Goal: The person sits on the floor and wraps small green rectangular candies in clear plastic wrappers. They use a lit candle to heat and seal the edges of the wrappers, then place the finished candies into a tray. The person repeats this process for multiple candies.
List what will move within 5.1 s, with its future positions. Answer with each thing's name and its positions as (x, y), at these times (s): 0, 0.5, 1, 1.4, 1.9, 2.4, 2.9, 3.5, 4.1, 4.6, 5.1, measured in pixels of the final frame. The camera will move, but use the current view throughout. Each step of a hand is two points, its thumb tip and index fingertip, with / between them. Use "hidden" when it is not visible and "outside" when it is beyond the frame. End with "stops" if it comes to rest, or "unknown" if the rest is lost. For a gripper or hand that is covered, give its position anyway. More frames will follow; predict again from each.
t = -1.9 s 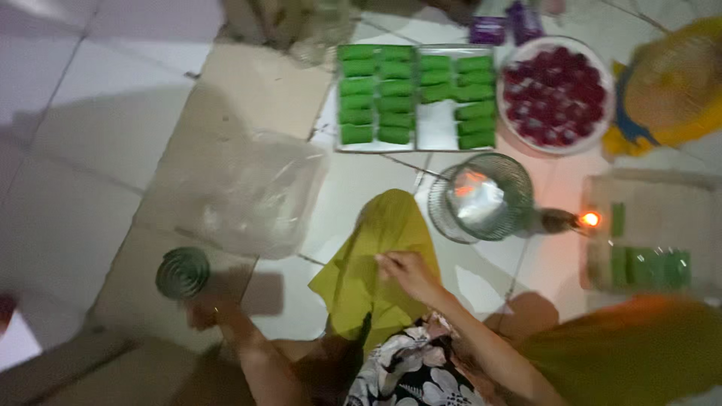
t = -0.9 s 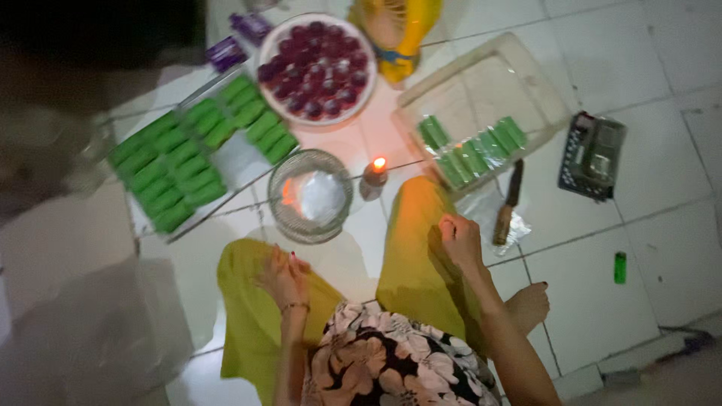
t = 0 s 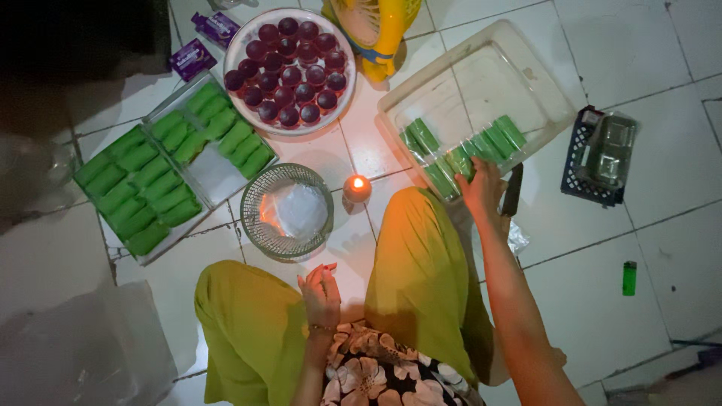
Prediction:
green rolled candy: (424, 136) (424, 136) (419, 135) (432, 137) (411, 232) (414, 236) (417, 232) (415, 218) (416, 140) (420, 149) (420, 149)
green rolled candy: (460, 164) (460, 164) (460, 164) (460, 164) (460, 164) (443, 168) (458, 158) (461, 154) (497, 151) (467, 205) (309, 359)
left hand: (326, 272)/(334, 268) (330, 268)/(338, 264) (335, 264)/(342, 262) (339, 260)/(350, 260) (400, 245)/(400, 240) (414, 250)/(410, 240) (409, 237)/(411, 241) (406, 225)/(405, 214) (423, 133)/(405, 132) (403, 205)/(443, 217) (317, 281)/(352, 270)
right hand: (456, 176)/(472, 159) (432, 147)/(445, 131) (417, 139)/(429, 129) (432, 150)/(435, 136) (413, 250)/(410, 229) (430, 186)/(446, 164) (446, 179)/(451, 163) (457, 166)/(459, 160) (494, 173)/(491, 162) (470, 224)/(474, 199) (375, 315)/(346, 311)

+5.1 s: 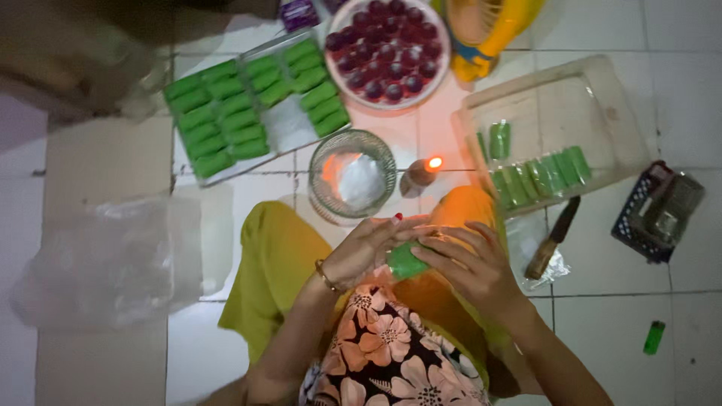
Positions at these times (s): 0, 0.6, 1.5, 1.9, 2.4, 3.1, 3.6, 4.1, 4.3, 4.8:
green rolled candy: (407, 259) (346, 280) (366, 240) (385, 230) (402, 249) (417, 250) (422, 233) (430, 225) (427, 216) (420, 192)
left hand: (396, 217)/(424, 221) (347, 247)/(376, 259) (386, 262)/(370, 214) (401, 277)/(388, 223) (400, 257)/(390, 210) (406, 244)/(406, 242) (407, 225)/(405, 220) (412, 218)/(412, 216) (411, 211)/(410, 210) (401, 197)/(393, 197)
right hand: (440, 264)/(420, 248) (366, 289)/(354, 264) (392, 260)/(385, 236) (410, 250)/(400, 233) (427, 247)/(410, 239) (437, 241)/(425, 238) (434, 231)/(434, 231) (447, 221)/(442, 221) (447, 210)/(442, 212) (442, 190)/(434, 189)

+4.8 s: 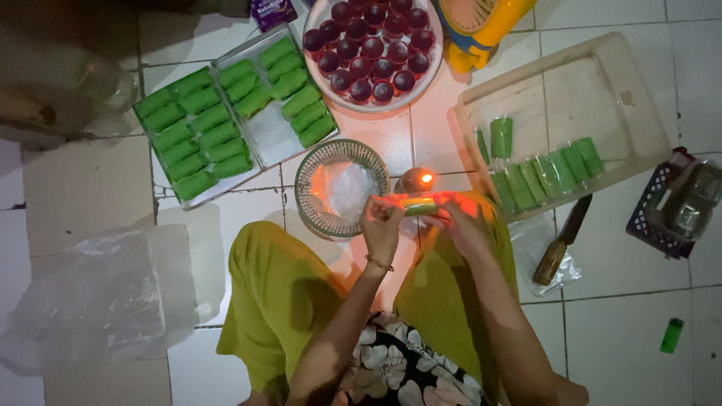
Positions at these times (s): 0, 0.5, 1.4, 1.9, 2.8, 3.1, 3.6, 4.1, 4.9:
green rolled candy: (419, 206) (411, 203) (412, 203) (421, 198) (433, 210) (434, 216) (425, 193) (429, 192) (437, 210)
left hand: (399, 207)/(391, 209) (391, 208)/(381, 213) (393, 206)/(383, 211) (401, 203)/(391, 206) (416, 210)/(403, 218) (419, 212)/(406, 220) (404, 199)/(399, 194) (407, 199)/(403, 190) (419, 209)/(408, 212)
right hand: (443, 199)/(434, 197) (434, 195)/(427, 195) (434, 192)/(428, 193) (451, 189)/(438, 189) (468, 191)/(458, 194) (447, 200)/(447, 194) (443, 190)/(446, 182) (448, 191)/(453, 182) (450, 194)/(448, 190)

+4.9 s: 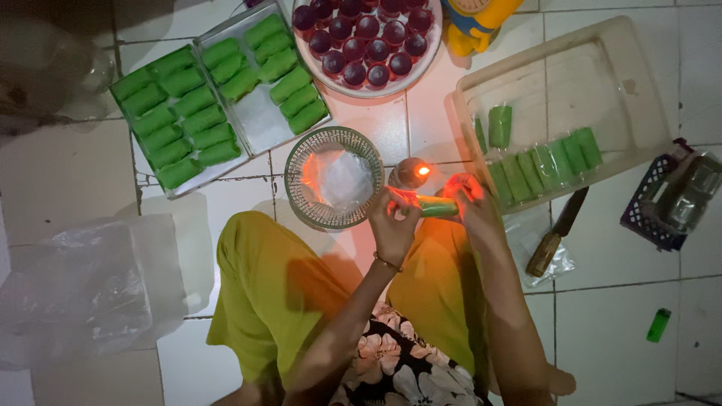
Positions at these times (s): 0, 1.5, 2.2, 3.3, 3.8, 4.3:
green rolled candy: (435, 206) (436, 189) (457, 212) (445, 236) (531, 131) (505, 125)
left hand: (416, 205)/(405, 209) (414, 188)/(405, 177) (437, 203)/(420, 190) (435, 220)/(416, 204) (448, 218)/(437, 202) (415, 221)/(409, 207)
right hand: (449, 189)/(447, 185) (454, 184)/(452, 179) (466, 199)/(464, 194) (443, 250)/(447, 216) (519, 130)/(524, 127) (505, 118)/(506, 107)

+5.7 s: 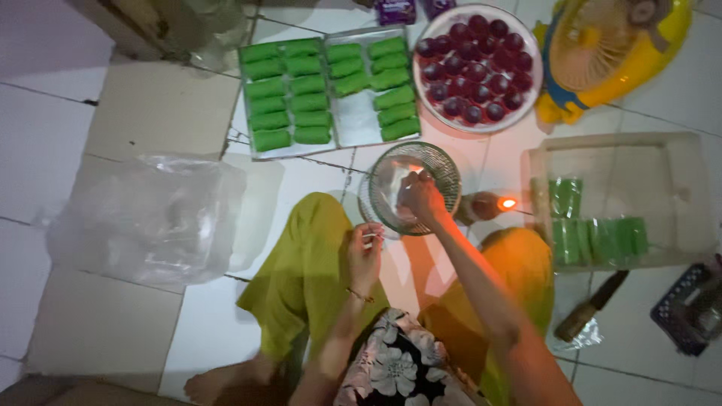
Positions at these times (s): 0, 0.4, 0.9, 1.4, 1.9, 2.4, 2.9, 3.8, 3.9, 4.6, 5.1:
green rolled candy: (352, 85) (352, 85) (352, 85) (352, 85) (360, 95) (366, 110) (397, 220) (402, 265) (402, 268) (432, 252) (413, 270)
clear plastic wrapper: (403, 189) (407, 192) (405, 208) (363, 178) (371, 197) (358, 165) (373, 220) (382, 254) (383, 257) (387, 249) (391, 259)
left hand: (378, 235)/(377, 227) (372, 229)/(373, 224) (404, 217)/(400, 204) (350, 204)/(361, 195) (353, 197)/(362, 194) (326, 184)/(339, 172) (356, 219)/(376, 210) (370, 241)/(386, 225) (367, 243)/(382, 217) (364, 244)/(380, 222) (373, 246)/(385, 220)
right hand: (402, 195)/(411, 184) (411, 186)/(413, 184) (406, 199)/(411, 199) (388, 118)/(374, 108) (369, 99)/(361, 87) (366, 124)/(369, 101) (390, 229)/(402, 201) (394, 270)/(409, 246) (392, 276)/(408, 247) (427, 252)/(436, 228) (404, 272)/(415, 247)

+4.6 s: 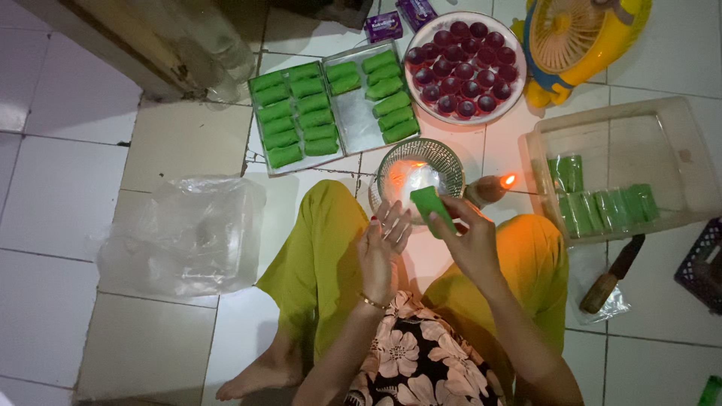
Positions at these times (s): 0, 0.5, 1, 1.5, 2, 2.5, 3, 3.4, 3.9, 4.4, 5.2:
green rolled candy: (433, 211) (417, 224) (416, 224) (417, 240) (409, 247) (410, 248) (403, 246) (403, 253) (407, 254) (416, 257) (421, 239)
clear plastic wrapper: (396, 224) (400, 234) (403, 242) (408, 232) (413, 234) (412, 237) (411, 234) (406, 248) (406, 250) (414, 253) (424, 242)
left hand: (373, 220)/(387, 203) (382, 221)/(391, 201) (385, 228)/(402, 207) (397, 214)/(411, 214) (398, 220)/(415, 227) (399, 224)/(414, 227) (403, 227)/(421, 230) (396, 219)/(423, 225) (398, 230)/(413, 243) (402, 235)/(420, 252) (423, 258)/(420, 218)
right hand: (431, 216)/(436, 195) (411, 234)/(417, 208) (410, 235)/(420, 210) (421, 252)/(413, 228) (415, 250)/(405, 233) (415, 237)/(412, 225) (412, 257)/(410, 235) (415, 264)/(407, 247) (412, 268)/(399, 242) (420, 266)/(419, 245) (428, 256)/(431, 242)

